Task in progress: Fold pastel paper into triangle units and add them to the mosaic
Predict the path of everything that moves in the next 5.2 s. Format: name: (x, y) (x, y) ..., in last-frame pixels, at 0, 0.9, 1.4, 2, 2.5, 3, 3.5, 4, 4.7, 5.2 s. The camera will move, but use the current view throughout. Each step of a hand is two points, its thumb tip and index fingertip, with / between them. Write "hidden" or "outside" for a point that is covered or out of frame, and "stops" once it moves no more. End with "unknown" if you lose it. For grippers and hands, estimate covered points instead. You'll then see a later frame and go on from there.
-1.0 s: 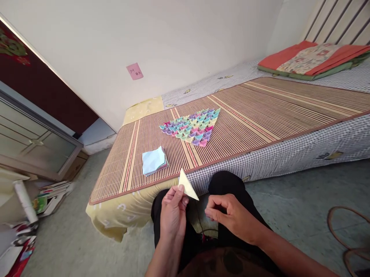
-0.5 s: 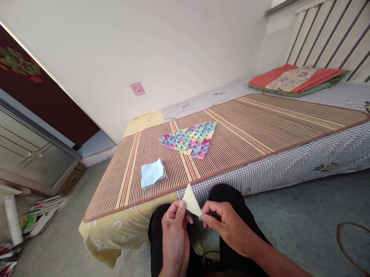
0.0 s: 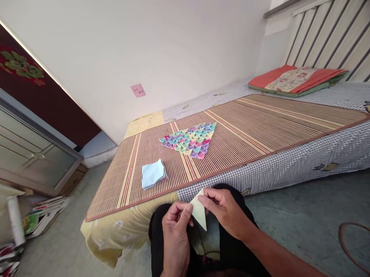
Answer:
pale yellow origami paper: (199, 209) (197, 208) (199, 214) (202, 214) (200, 215) (200, 213) (204, 215) (202, 212) (205, 214) (198, 205)
left hand: (190, 205)/(191, 217) (194, 205)/(192, 209) (201, 206)/(207, 207) (199, 205)/(203, 205) (198, 206)/(195, 199) (210, 209)/(211, 225) (203, 211)/(215, 224) (206, 207)/(211, 224) (204, 207)/(209, 226) (195, 204)/(202, 220)
right hand: (198, 196)/(210, 212) (199, 206)/(200, 209) (204, 206)/(193, 211) (204, 207)/(199, 207) (199, 203)/(199, 211) (199, 207)/(199, 211) (198, 200)/(203, 213) (196, 201)/(198, 212) (196, 198)/(198, 210) (198, 197)/(204, 211)

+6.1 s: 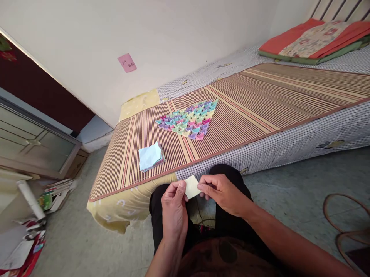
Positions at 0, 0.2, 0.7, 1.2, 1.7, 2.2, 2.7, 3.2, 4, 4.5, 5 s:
pale yellow origami paper: (192, 187) (192, 186) (193, 185) (197, 183) (199, 183) (196, 183) (195, 188) (194, 190) (194, 191) (196, 192) (198, 192)
left hand: (186, 181)/(187, 190) (187, 181)/(188, 190) (188, 181)/(186, 187) (191, 182)/(189, 185) (196, 184)/(194, 184) (192, 185)/(192, 195) (192, 183)/(189, 189) (191, 187)/(190, 183) (192, 195)/(192, 183) (192, 196)/(193, 183) (195, 198)/(195, 184)
right hand: (196, 185)/(204, 197) (197, 183)/(204, 194) (197, 183)/(203, 191) (195, 188)/(207, 192) (197, 181)/(204, 192) (192, 183)/(199, 192) (190, 188)/(190, 193) (193, 182)/(196, 195) (202, 193)/(193, 189) (203, 193)/(192, 188) (200, 195)/(191, 194)

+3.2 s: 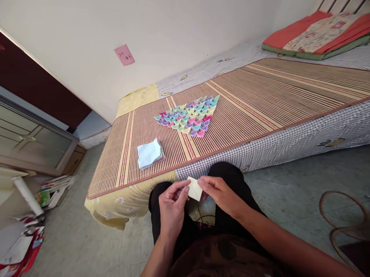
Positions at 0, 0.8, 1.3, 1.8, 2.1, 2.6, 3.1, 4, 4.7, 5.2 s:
pale yellow origami paper: (195, 189) (195, 190) (197, 191) (200, 191) (201, 191) (204, 193) (203, 192) (197, 189) stops
left hand: (192, 185)/(191, 182) (193, 194)/(193, 181) (194, 195)/(194, 182) (196, 197)/(196, 183) (200, 197)/(200, 184) (198, 189)/(203, 184) (198, 186)/(198, 188) (193, 183)/(192, 187) (196, 185)/(192, 190) (196, 184)/(194, 184)
right hand: (195, 181)/(196, 194) (204, 192)/(194, 188) (204, 192)/(193, 187) (201, 194)/(192, 193) (199, 193)/(195, 195) (200, 185)/(200, 192) (200, 184)/(205, 192) (203, 182)/(206, 189) (198, 184)/(203, 192) (200, 183)/(205, 190)

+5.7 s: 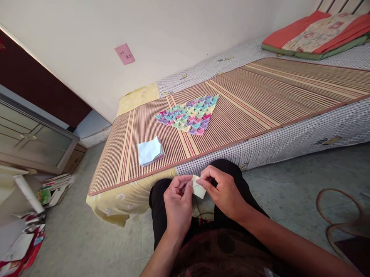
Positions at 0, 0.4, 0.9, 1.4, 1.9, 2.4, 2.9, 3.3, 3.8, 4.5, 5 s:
pale yellow origami paper: (198, 187) (201, 191) (199, 185) (201, 187) (200, 189) (196, 185) (196, 185) (201, 186) (194, 176) (200, 182) (197, 180)
left hand: (194, 180)/(193, 179) (199, 180)/(193, 178) (198, 179)/(196, 185) (195, 180)/(197, 184) (201, 184)/(197, 188) (195, 180)/(194, 184) (195, 181)/(192, 183) (204, 186)/(199, 190) (196, 179)/(193, 183) (187, 189)/(196, 186) (190, 188)/(196, 186)
right hand: (198, 178)/(203, 185) (198, 179)/(196, 179) (204, 174)/(202, 179) (200, 175)/(202, 181) (200, 174)/(200, 181) (198, 179)/(202, 186) (202, 174)/(203, 184) (199, 173)/(203, 185) (197, 178)/(200, 184) (205, 178)/(200, 182) (204, 183)/(202, 186)

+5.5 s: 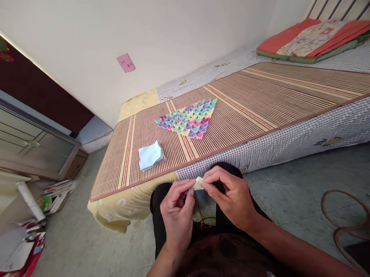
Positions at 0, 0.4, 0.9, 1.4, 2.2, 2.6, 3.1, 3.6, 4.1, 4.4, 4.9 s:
pale yellow origami paper: (198, 184) (198, 185) (194, 183) (196, 184) (192, 180) (192, 179) (194, 182) (196, 185) stops
left hand: (194, 188)/(198, 183) (197, 186)/(195, 179) (198, 184)/(196, 191) (195, 182)/(194, 185) (191, 179)/(188, 183) (192, 180)/(188, 186) (192, 181)/(191, 188) (194, 182)/(194, 187) (194, 181)/(195, 185) (199, 181)/(205, 185) (198, 187)/(192, 185)
right hand: (204, 181)/(206, 188) (201, 181)/(201, 184) (196, 181)/(195, 181) (201, 180)/(204, 191) (197, 187)/(200, 197) (195, 187)/(199, 196) (196, 184)/(207, 194) (196, 184)/(202, 188) (199, 183)/(201, 187) (205, 180)/(197, 182) (202, 179)/(197, 184)

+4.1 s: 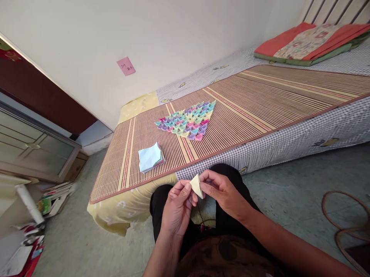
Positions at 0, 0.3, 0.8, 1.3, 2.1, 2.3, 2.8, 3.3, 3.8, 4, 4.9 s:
left hand: (193, 183)/(194, 187) (198, 183)/(204, 187) (197, 189)/(191, 187) (197, 187)/(193, 186) (190, 183)/(190, 187) (191, 183)/(190, 187) (193, 182)/(187, 180) (191, 183)/(191, 185) (191, 184)/(189, 188) (190, 182)/(188, 188) (191, 186)/(190, 183)
right hand: (198, 184)/(200, 189) (204, 181)/(196, 184) (201, 181)/(196, 185) (202, 181)/(194, 183) (194, 181)/(195, 186) (195, 181)/(196, 186) (196, 182)/(197, 184) (192, 181)/(196, 186) (190, 185)/(197, 191) (189, 186)/(199, 194) (204, 183)/(192, 181)

